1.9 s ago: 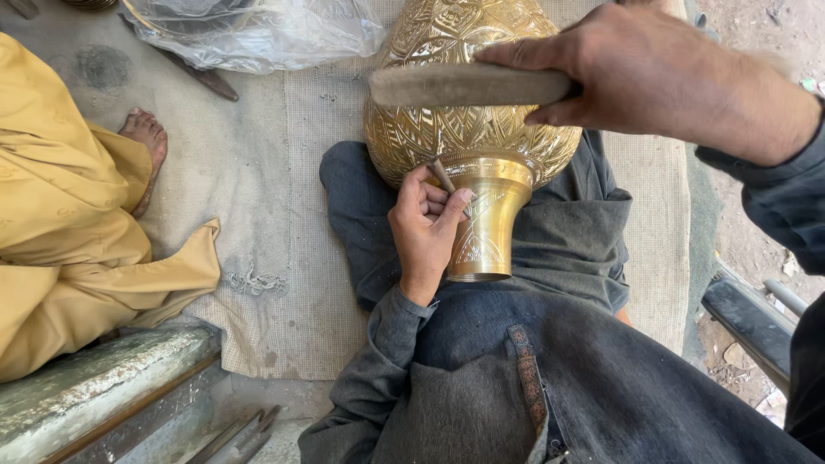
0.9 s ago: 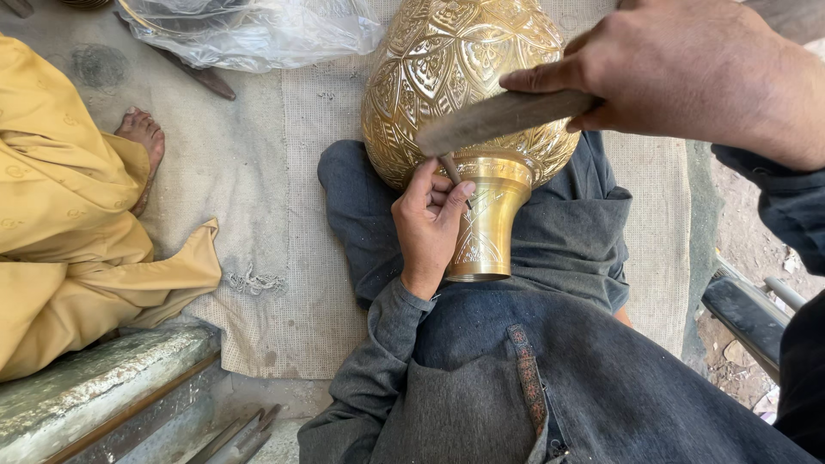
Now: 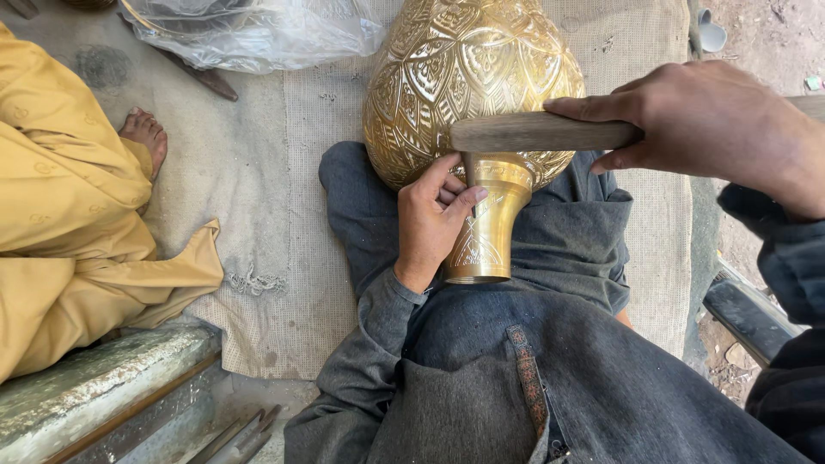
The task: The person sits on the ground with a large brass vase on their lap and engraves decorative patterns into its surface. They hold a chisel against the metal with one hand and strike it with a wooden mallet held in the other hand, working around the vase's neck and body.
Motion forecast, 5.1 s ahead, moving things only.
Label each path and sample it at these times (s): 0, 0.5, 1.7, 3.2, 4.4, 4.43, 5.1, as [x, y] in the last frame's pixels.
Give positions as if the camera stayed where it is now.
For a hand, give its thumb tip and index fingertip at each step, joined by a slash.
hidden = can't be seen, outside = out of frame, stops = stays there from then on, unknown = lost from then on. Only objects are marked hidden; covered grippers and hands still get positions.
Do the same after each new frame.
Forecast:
small metal chisel: [469, 175] [490, 180] [458, 168] hidden hidden hidden hidden
flat wooden mallet: [586, 129] [623, 164] [635, 196] [679, 196] stops
left hand: [484, 190]/[464, 153] [494, 199]/[494, 153] [470, 189]/[470, 152] [432, 227]/[450, 223] [467, 219]/[496, 227] [467, 219]/[496, 226] [447, 205]/[473, 201]
right hand: [622, 173]/[582, 115] [614, 211]/[607, 148] [611, 237]/[612, 170] [590, 115]/[564, 76] [569, 24]/outside [585, 23]/outside [617, 30]/[560, 15]

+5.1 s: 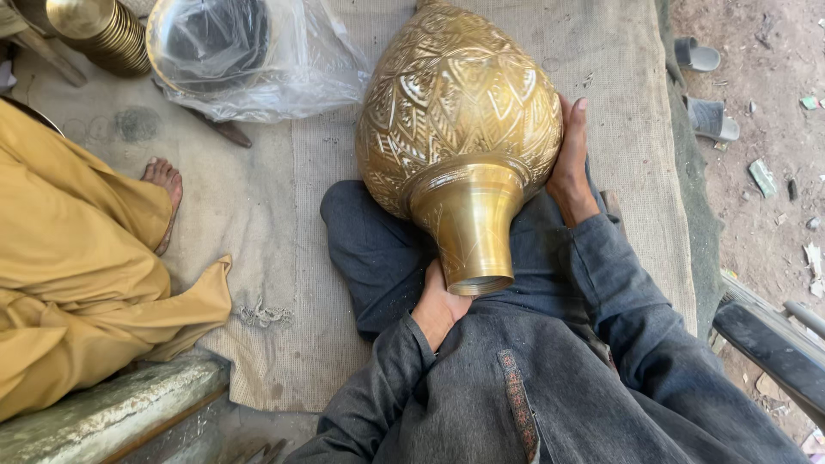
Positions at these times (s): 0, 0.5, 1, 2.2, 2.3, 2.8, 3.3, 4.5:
flat wooden mallet: [612, 206] [612, 206] [612, 206] [621, 167] [613, 169] [592, 210] [593, 205] [512, 138]
left hand: [449, 235]/[474, 230] [446, 244]/[474, 241] [417, 254]/[428, 255] [500, 242]/[506, 197] [503, 241]/[511, 197] [506, 244]/[516, 202] [505, 244]/[516, 204] [504, 250]/[511, 211]
right hand: [589, 68]/[540, 57] [557, 100]/[542, 82] [624, 250]/[647, 234] [613, 251]/[641, 205] [609, 255]/[633, 201] [611, 280]/[621, 227] [615, 281]/[626, 222] [618, 267]/[628, 198]

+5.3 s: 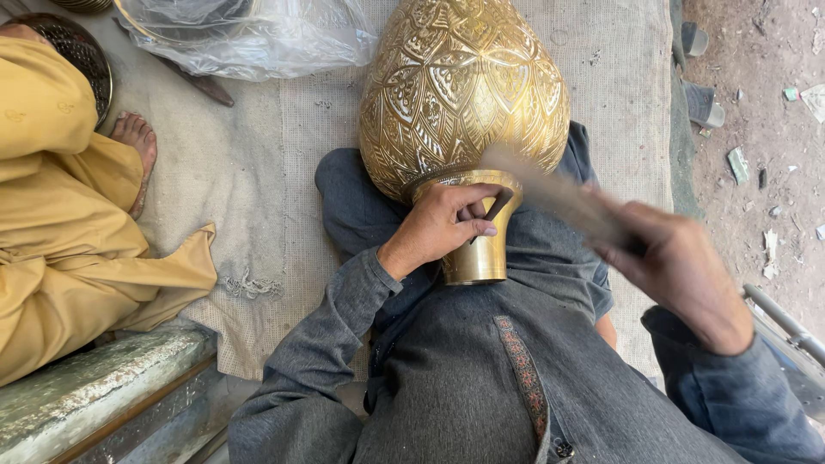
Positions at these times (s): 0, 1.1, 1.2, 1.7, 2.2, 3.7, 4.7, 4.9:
small metal chisel: [494, 210] [490, 211] [489, 212] [486, 212] [484, 213] [476, 218] [459, 226] [455, 225]
flat wooden mallet: [583, 209] [583, 192] [596, 179] [579, 186] [572, 185] [541, 188] [521, 177] [511, 140]
left hand: [494, 229]/[502, 192] [491, 231]/[497, 191] [490, 232]/[496, 193] [488, 235]/[494, 194] [487, 235]/[489, 194] [482, 238]/[482, 204] [471, 240]/[464, 203] [469, 239]/[461, 206]
right hand: [589, 245]/[600, 179] [587, 238]/[594, 177] [581, 230]/[594, 162] [574, 234]/[583, 167] [573, 229]/[578, 159] [559, 226]/[546, 163] [547, 205]/[520, 148] [544, 196]/[514, 145]

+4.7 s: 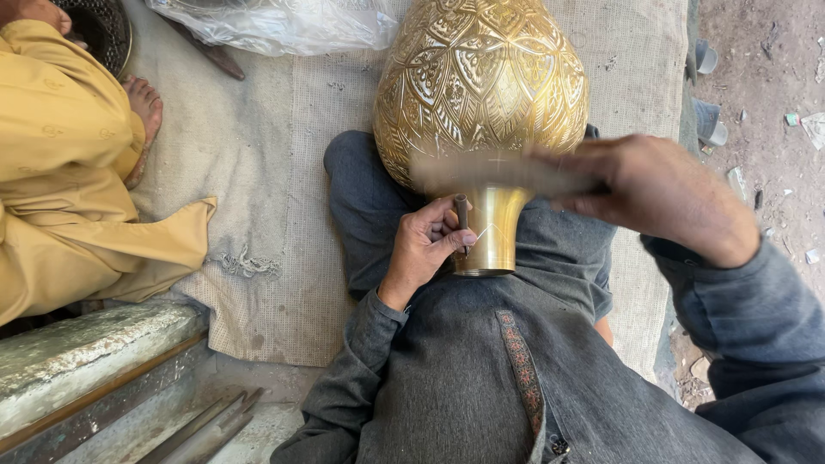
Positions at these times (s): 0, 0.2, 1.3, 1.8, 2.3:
small metal chisel: [463, 220] [458, 219] [377, 205] [355, 201] [416, 185]
flat wooden mallet: [531, 174] [524, 135] [524, 204] [508, 198] [544, 166]
left hand: [473, 235]/[469, 198] [471, 234]/[466, 201] [392, 214]/[372, 197] [374, 207]/[357, 192] [435, 186]/[414, 170]
right hand: [555, 203]/[532, 144] [552, 194]/[527, 141] [519, 239]/[531, 197] [508, 224]/[522, 197] [506, 204]/[524, 166]

